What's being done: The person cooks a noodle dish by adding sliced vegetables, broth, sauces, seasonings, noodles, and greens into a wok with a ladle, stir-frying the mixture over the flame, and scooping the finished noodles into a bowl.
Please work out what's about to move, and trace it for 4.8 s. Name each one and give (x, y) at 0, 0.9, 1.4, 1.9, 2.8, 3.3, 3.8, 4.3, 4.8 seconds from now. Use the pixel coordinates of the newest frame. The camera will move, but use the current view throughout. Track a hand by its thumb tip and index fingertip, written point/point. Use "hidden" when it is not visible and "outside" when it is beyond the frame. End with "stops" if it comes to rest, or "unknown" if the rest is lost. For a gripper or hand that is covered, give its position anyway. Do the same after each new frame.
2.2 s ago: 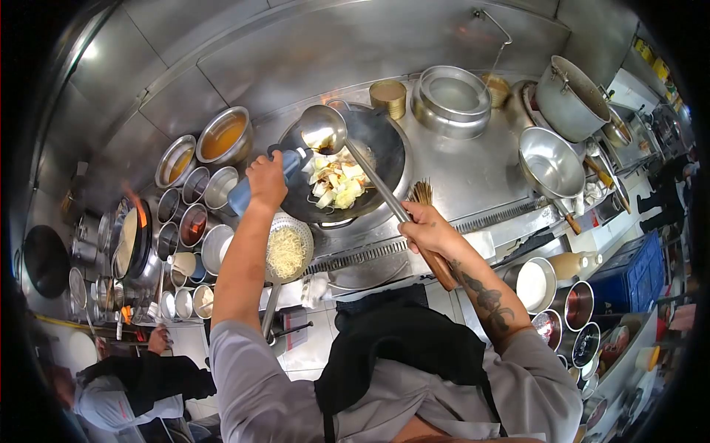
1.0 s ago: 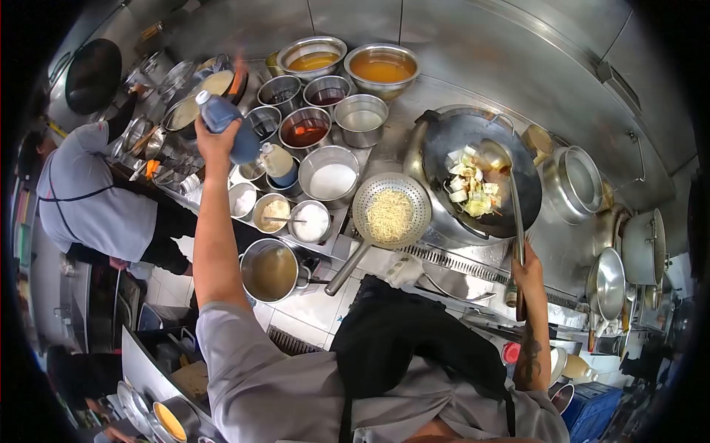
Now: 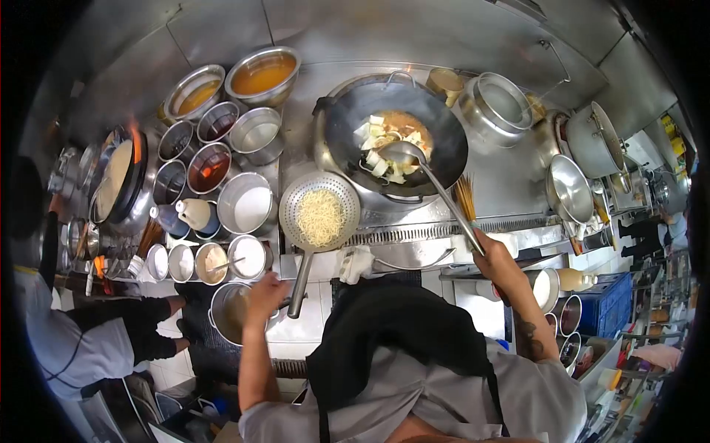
long steel ladle with wooden handle: (446, 199) (516, 161) (519, 173) (493, 161) (476, 184) (470, 198) (497, 189) (455, 170) (477, 206)
perforated steel strainer: (319, 212) (332, 185) (383, 117) (396, 94) (317, 216) (319, 209) stops
portion of yellow noodles: (318, 217) (349, 194) (409, 139) (430, 153) (430, 153) (427, 159) (431, 151) (405, 151) (420, 147)
black wok: (395, 138) (395, 138) (395, 138) (395, 138) (395, 138) (395, 138) (395, 138) (395, 138) (404, 151)
white cloth: (355, 265) (355, 265) (355, 265) (355, 265) (355, 265) (357, 258) (354, 238) (379, 198) (400, 207)
left hand: (280, 284)/(272, 278) (361, 303)/(356, 286) (395, 190)/(389, 186) (392, 184)/(382, 162) (336, 303)/(339, 290) (368, 275)/(352, 255) (366, 224)/(373, 224) (397, 186)/(397, 189) (418, 198)/(421, 199)
right hand: (481, 256)/(477, 231) (536, 231)/(519, 213) (519, 225)/(514, 214) (495, 199)/(491, 194) (494, 235)/(490, 216) (492, 244)/(490, 229) (513, 230)/(508, 217) (470, 199)/(467, 196) (521, 240)/(509, 220)

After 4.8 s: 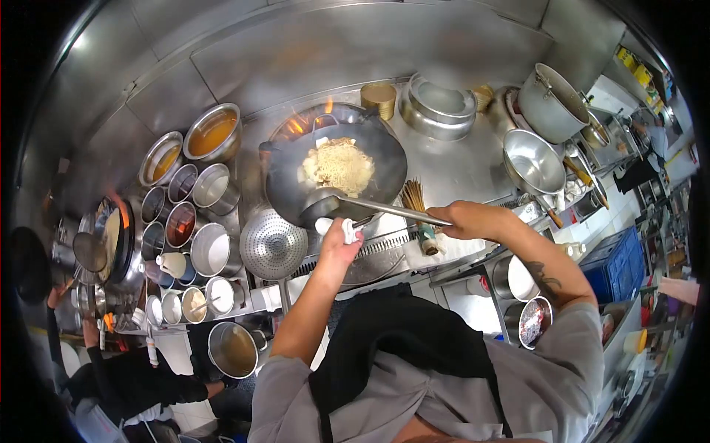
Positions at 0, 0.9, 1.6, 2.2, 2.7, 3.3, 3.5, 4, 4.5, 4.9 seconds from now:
long steel ladle with wooden handle: (388, 209) (394, 208) (398, 189) (422, 193) (405, 202) (392, 200) (416, 198) hidden hidden hidden
portion of yellow noodles: (339, 168) (340, 172) (337, 139) (335, 173) (333, 173) (338, 174) (334, 168) stops
black wok: (336, 175) (334, 175) (339, 183) (332, 165) stops
white cloth: (338, 228) (339, 227) (343, 254) (337, 220) (327, 230) (312, 278) (315, 279) (309, 284) stops
left hand: (344, 216)/(347, 216) (344, 217)/(345, 216) (346, 242)/(350, 244) (340, 209)/(342, 208) (321, 218)/(330, 223) (317, 289)/(295, 273) (319, 289)/(295, 272) (328, 364)/(297, 362) outside outside
right hand: (448, 231)/(429, 214) (444, 226)/(435, 219) (441, 214)/(431, 195) (460, 215)/(452, 202) (453, 238)/(446, 219) (430, 245)/(427, 223) (439, 239)/(441, 224) (456, 237)/(457, 222) (370, 279)/(364, 272) (364, 398)/(350, 393)

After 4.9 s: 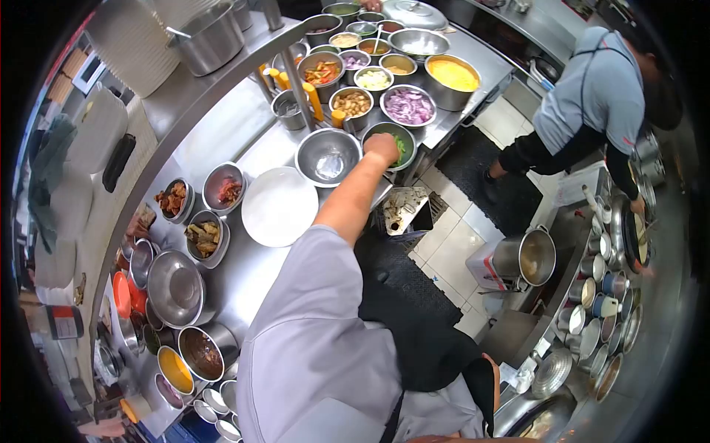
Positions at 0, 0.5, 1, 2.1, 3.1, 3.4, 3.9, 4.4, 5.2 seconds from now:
handful of sliced greens: hidden (393, 144) (393, 135) (461, 198) (572, 438) outside (524, 430) stops
left hand: (393, 147)/(387, 145) (379, 135)/(378, 132) (392, 131)/(387, 122) (495, 220)/(493, 218) outside outside outside outside (530, 392)/(537, 387)
right hand: (474, 364)/(482, 354) (471, 337)/(479, 328) (479, 347)/(488, 336) (470, 389)/(481, 381) outside outside outside outside outside

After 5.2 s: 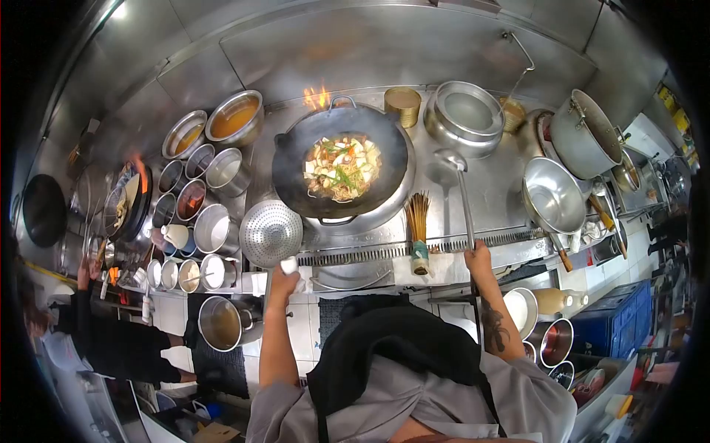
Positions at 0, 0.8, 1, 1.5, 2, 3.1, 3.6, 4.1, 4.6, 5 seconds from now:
long steel ladle with wooden handle: (466, 216) (358, 179) (361, 200) (385, 202) (388, 223) (388, 193) (398, 159) (377, 195) (387, 203) (387, 189)
portion of yellow noodles: (343, 169) (340, 174) (336, 176) (349, 185) (335, 174) (337, 150) (337, 164) (340, 178) (342, 174) (346, 159)
black wok: (341, 162) (339, 164) (339, 165) (341, 181) (340, 188) (343, 184) (339, 163) (339, 169) (338, 182) (340, 176)
white cloth: (290, 267) (323, 222) (323, 221) (334, 239) (333, 251) (333, 260) (325, 223) (326, 229) (330, 236) (328, 234)
left hand: (297, 273)/(288, 259) (328, 210)/(330, 213) (330, 210)/(330, 212) (337, 227)/(343, 228) (337, 238)/(341, 238) (335, 246)/(340, 249) (331, 211)/(331, 214) (335, 218)/(336, 218) (336, 228)/(339, 229) (336, 228)/(337, 230)
right hand: (467, 250)/(472, 245) (360, 204)/(363, 211) (377, 232)/(380, 236) (425, 249)/(424, 236) (428, 261)/(429, 256) (431, 236)/(428, 223) (401, 186)/(405, 183) (412, 224)/(410, 213) (426, 239)/(421, 229) (438, 226)/(433, 215)

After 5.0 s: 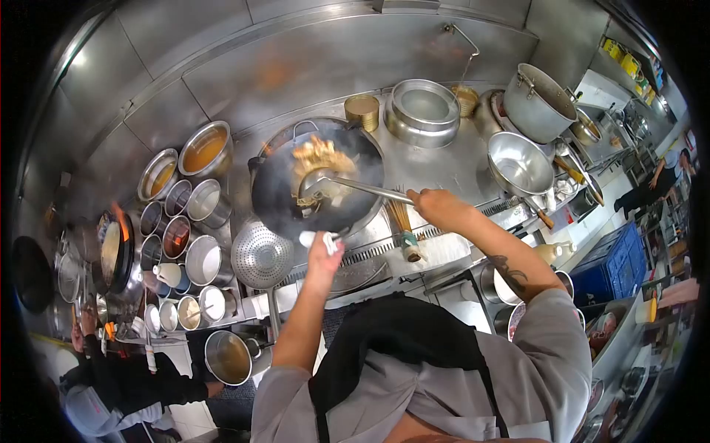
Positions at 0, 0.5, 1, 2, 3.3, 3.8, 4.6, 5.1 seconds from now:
long steel ladle with wooden handle: (366, 188) (355, 185) (361, 197) (366, 215) (363, 178) (336, 194) (370, 198) (384, 190)
portion of yellow noodles: (322, 168) (320, 179) (322, 191) (322, 182) (313, 179) stops
black wok: (318, 186) (316, 175) (317, 187) (318, 193) (316, 173) stops
left hand: (327, 232)/(328, 234) (325, 221)/(325, 220) (326, 227)/(329, 227) (327, 231)/(330, 231) (323, 220)/(323, 221) stops
right hand: (423, 205)/(416, 198) (394, 200)/(391, 195) (404, 210)/(401, 207) (426, 227)/(418, 222) (375, 199)/(377, 199) (369, 213)/(367, 202) (383, 226)/(386, 226) (397, 226)/(400, 217)

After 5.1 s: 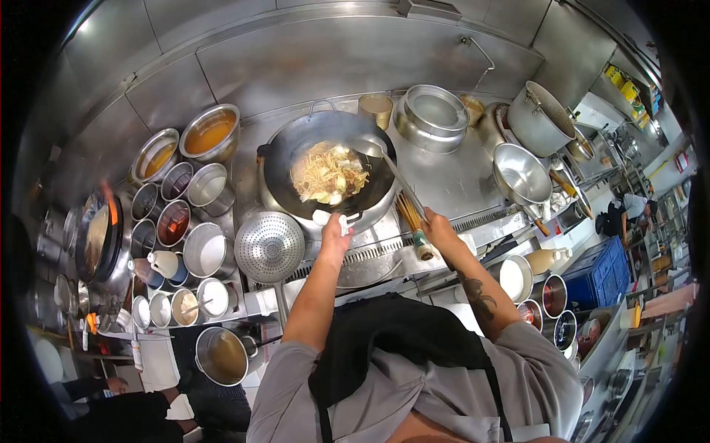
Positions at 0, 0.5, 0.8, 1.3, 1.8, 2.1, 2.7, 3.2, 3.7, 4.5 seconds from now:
long steel ladle with wooden handle: (405, 188) (448, 214) (442, 230) (450, 240) stops
white cloth: (332, 221) (310, 267) (313, 283) (325, 293) hidden hidden hidden hidden hidden hidden
left hand: (339, 212)/(341, 213) (317, 268)/(316, 264) (317, 292)/(304, 276) (329, 298)/(314, 269) (374, 356)/(371, 341) (372, 365)/(367, 352) (389, 363)/(385, 352) stops
right hand: (422, 223)/(424, 214) (451, 249)/(457, 239) (445, 266)/(442, 259) (466, 365)/(450, 369) (467, 396)/(456, 393) (467, 407)/(453, 406) (459, 411)/(447, 410) (465, 413)/(451, 412) stops

